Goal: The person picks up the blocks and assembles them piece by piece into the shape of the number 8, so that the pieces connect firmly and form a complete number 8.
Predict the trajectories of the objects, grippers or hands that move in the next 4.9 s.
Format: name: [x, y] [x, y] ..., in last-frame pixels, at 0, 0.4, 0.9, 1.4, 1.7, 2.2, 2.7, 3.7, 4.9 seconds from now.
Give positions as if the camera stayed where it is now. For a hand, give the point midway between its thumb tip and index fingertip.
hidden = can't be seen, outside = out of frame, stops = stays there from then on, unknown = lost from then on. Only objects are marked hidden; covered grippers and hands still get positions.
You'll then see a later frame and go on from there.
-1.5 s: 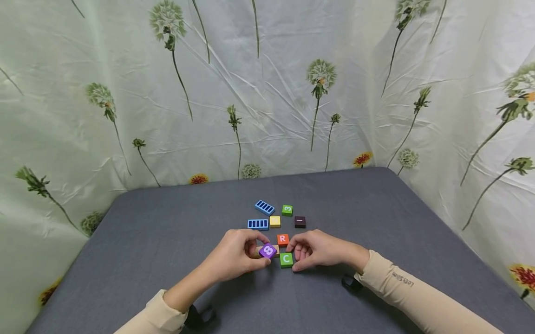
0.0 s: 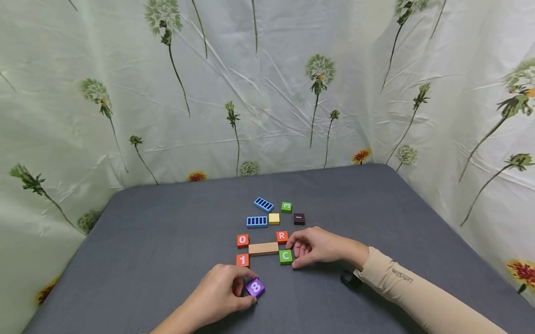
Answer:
purple block with number 8: [256, 289] [254, 289] [253, 288] [250, 281] [249, 279] stops
left hand: [255, 294] [253, 295] [247, 297] [243, 291] [242, 289] [243, 287] [243, 286] [243, 286] [242, 273]
right hand: [288, 259] [289, 259] [288, 260] [288, 260] [288, 259] [288, 260] [288, 260] [288, 261] [299, 253]

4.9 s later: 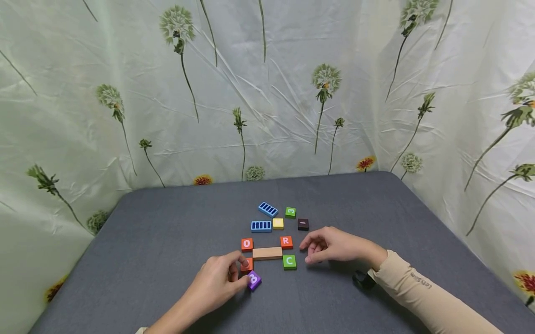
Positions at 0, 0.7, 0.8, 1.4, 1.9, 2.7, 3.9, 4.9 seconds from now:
dark brown block with white line: [303, 225] [303, 225] [303, 225] [303, 224] [304, 226] [304, 229] [304, 233] [294, 259]
right hand: [303, 258] [311, 234] [312, 229] [306, 225] [305, 228] [303, 232] [302, 236] [291, 265]

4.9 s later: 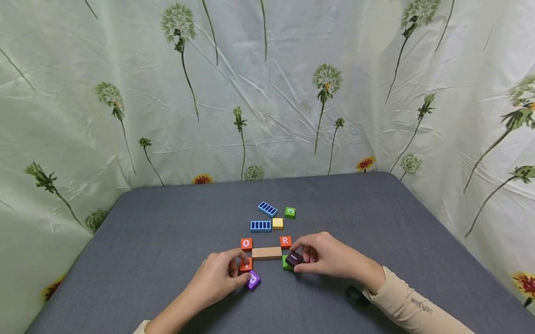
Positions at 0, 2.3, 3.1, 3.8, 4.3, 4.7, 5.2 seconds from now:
dark brown block with white line: [294, 259] [283, 278] stops
right hand: [291, 265] [284, 286] [284, 285] [285, 283] [283, 253] [277, 233] [271, 228]

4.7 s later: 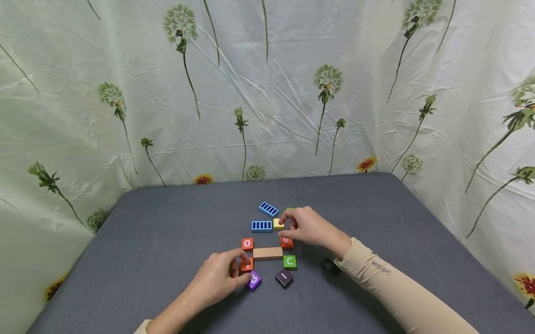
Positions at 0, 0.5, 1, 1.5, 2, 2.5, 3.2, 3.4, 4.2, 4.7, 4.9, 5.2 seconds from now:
blue striped rectangular block: [262, 226] [262, 226] [262, 226] [262, 226] [262, 226] [261, 227] [263, 226] [265, 228] [268, 245] [270, 267] [271, 275] [269, 286]
right hand: [278, 233] [272, 229] [269, 229] [268, 229] [266, 228] [264, 229] [267, 229] [268, 231] [274, 249] [277, 270] [278, 278] [276, 288]

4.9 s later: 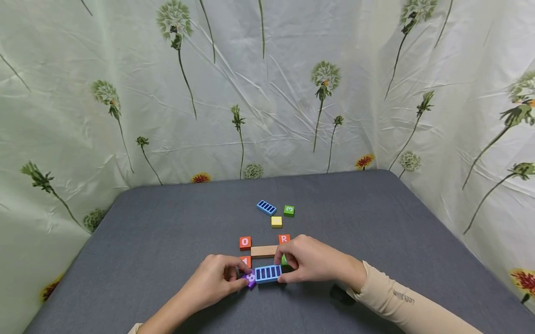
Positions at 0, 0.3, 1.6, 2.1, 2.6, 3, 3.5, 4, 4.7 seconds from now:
blue striped rectangular block: [268, 274] [267, 285] [268, 291] stops
right hand: [276, 276] [274, 287] [270, 294] [270, 294] [272, 280] [285, 249] [289, 241] stops

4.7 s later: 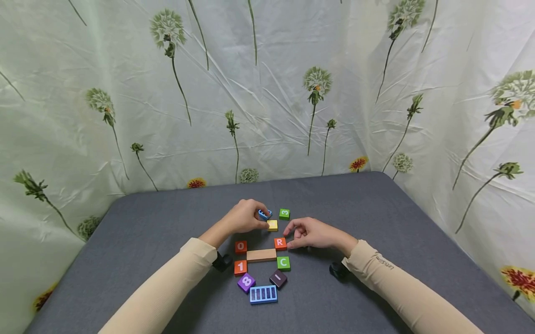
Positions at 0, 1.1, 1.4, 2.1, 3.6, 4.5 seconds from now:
yellow square block: [273, 225] [271, 225] [267, 223] [251, 226] [246, 232] [246, 234]
left hand: [267, 223] [268, 226] [264, 225] [245, 228] [241, 232] [241, 234]

